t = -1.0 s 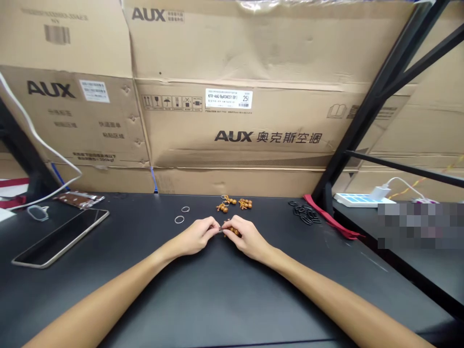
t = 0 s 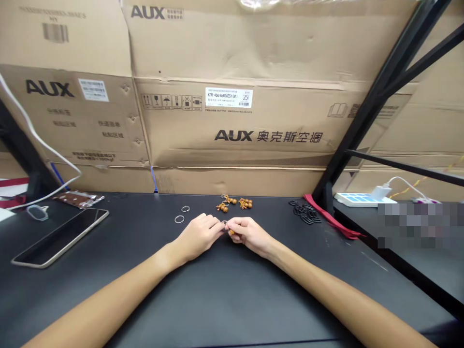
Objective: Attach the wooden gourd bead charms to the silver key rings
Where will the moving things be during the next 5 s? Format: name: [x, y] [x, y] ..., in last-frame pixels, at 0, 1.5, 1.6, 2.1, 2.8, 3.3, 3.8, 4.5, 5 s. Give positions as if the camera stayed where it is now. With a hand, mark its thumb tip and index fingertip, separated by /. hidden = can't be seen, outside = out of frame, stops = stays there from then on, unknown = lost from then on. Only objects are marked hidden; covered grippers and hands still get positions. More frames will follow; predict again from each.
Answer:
right hand: [229, 225]/[229, 231] [228, 224]/[226, 219] [228, 225]/[226, 221] [228, 230]/[228, 225] [229, 228]/[228, 231] [227, 227]/[228, 230] [227, 228]/[228, 231] [225, 234]/[226, 226] [228, 232]/[229, 233]

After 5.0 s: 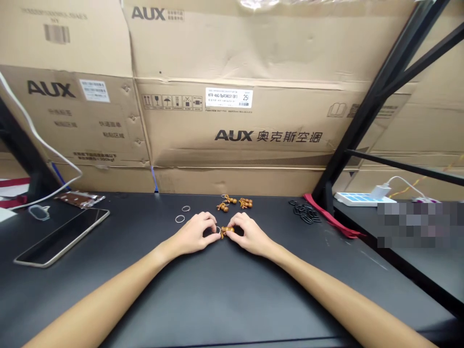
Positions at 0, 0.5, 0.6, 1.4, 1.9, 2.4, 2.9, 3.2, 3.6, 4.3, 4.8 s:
wooden gourd bead charm: [226, 232] [228, 229] [226, 230] [228, 227] [228, 227] [226, 229] [226, 227] [226, 203] stops
left hand: [219, 236]/[216, 236] [219, 231]/[219, 235] [220, 233]/[218, 235] [219, 231]/[218, 235] [219, 232]/[219, 236] [219, 232]/[219, 236] [224, 240]/[221, 241] [217, 230]/[217, 219] [217, 231]/[217, 220] [218, 231]/[217, 221] [216, 230]/[212, 219]
right hand: [228, 231]/[229, 232] [229, 227]/[231, 229] [228, 230]/[229, 231] [230, 226]/[232, 227] [230, 225]/[232, 226] [229, 226]/[231, 228] [226, 235]/[229, 239] [228, 233]/[226, 217] stops

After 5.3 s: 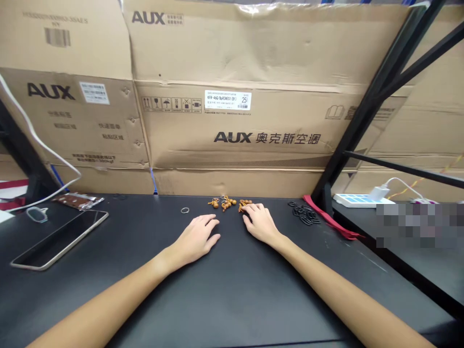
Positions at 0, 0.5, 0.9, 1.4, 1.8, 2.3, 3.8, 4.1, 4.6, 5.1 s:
wooden gourd bead charm: [243, 208] [230, 226] [228, 230] [227, 230] [226, 230] [225, 227] [223, 230] stops
silver key ring: [199, 223] [216, 227] [217, 231] [216, 229] [218, 230] [218, 229] hidden hidden [217, 232] [218, 231]
left hand: [219, 235]/[219, 224] [216, 231]/[220, 231] [216, 231]/[215, 237] [216, 229]/[217, 234] [219, 227]/[217, 235] [220, 226]/[217, 236] [222, 230]/[218, 240] [224, 232]/[219, 242] [215, 231]/[215, 237] [217, 232]/[216, 237]
right hand: [245, 215]/[241, 210] [235, 228]/[229, 227] [233, 232]/[227, 229] [231, 233]/[225, 227] [228, 230]/[223, 225] [228, 230]/[223, 227] [227, 232]/[223, 235] [226, 234]/[223, 236] [226, 235]/[232, 234] [227, 232]/[228, 233]

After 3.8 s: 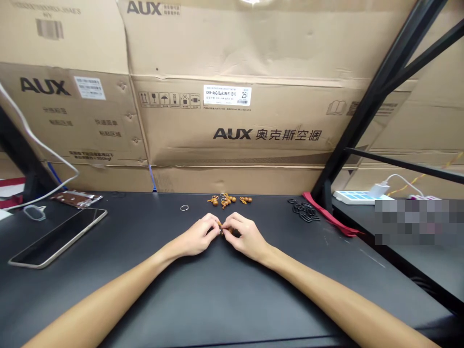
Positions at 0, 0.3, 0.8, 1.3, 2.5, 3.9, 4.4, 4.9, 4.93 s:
wooden gourd bead charm: [222, 227] [223, 228] [225, 229] [223, 231] [223, 230] [214, 202] stops
silver key ring: hidden hidden [217, 229] [217, 229] [217, 229] [206, 201] stops
left hand: [221, 227]/[217, 237] [223, 230]/[218, 239] [214, 229]/[215, 235] [216, 230]/[215, 234] [217, 231]/[216, 235] [214, 230]/[215, 219] [215, 230]/[214, 219] unknown
right hand: [226, 230]/[222, 232] [225, 231]/[223, 234] [226, 232]/[231, 231] [227, 230]/[228, 230] [225, 231]/[227, 232] [225, 234]/[223, 217] unknown

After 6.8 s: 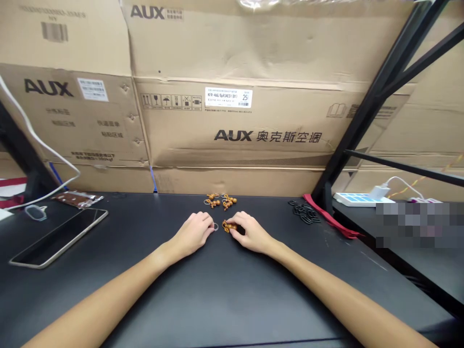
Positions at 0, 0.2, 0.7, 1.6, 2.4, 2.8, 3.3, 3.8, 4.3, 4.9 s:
left hand: [214, 227]/[213, 232] [213, 227]/[213, 232] [217, 224]/[215, 232] [217, 224]/[215, 232] [220, 236]/[214, 235] [217, 231]/[216, 235] stops

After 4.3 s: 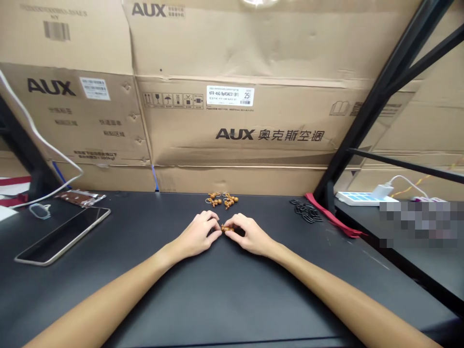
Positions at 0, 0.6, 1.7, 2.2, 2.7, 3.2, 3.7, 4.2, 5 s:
wooden gourd bead charm: [227, 229] [228, 227] [225, 202] [225, 202] [225, 202] [225, 202] [224, 222] [230, 231] [230, 227]
silver key ring: [220, 229] [219, 231] [218, 206] [218, 206] [218, 206] [217, 208] [224, 232] [222, 233] [222, 228]
left hand: [220, 231]/[219, 234] [219, 229]/[218, 235] [218, 229]/[217, 219] [218, 230]/[216, 219] [218, 230]/[217, 219] [223, 229]/[222, 214] [225, 238]/[227, 236] [224, 238]/[220, 237] [222, 234]/[221, 235]
right hand: [228, 231]/[225, 230] [229, 229]/[227, 228] [229, 232]/[227, 216] [228, 232]/[227, 216] unknown

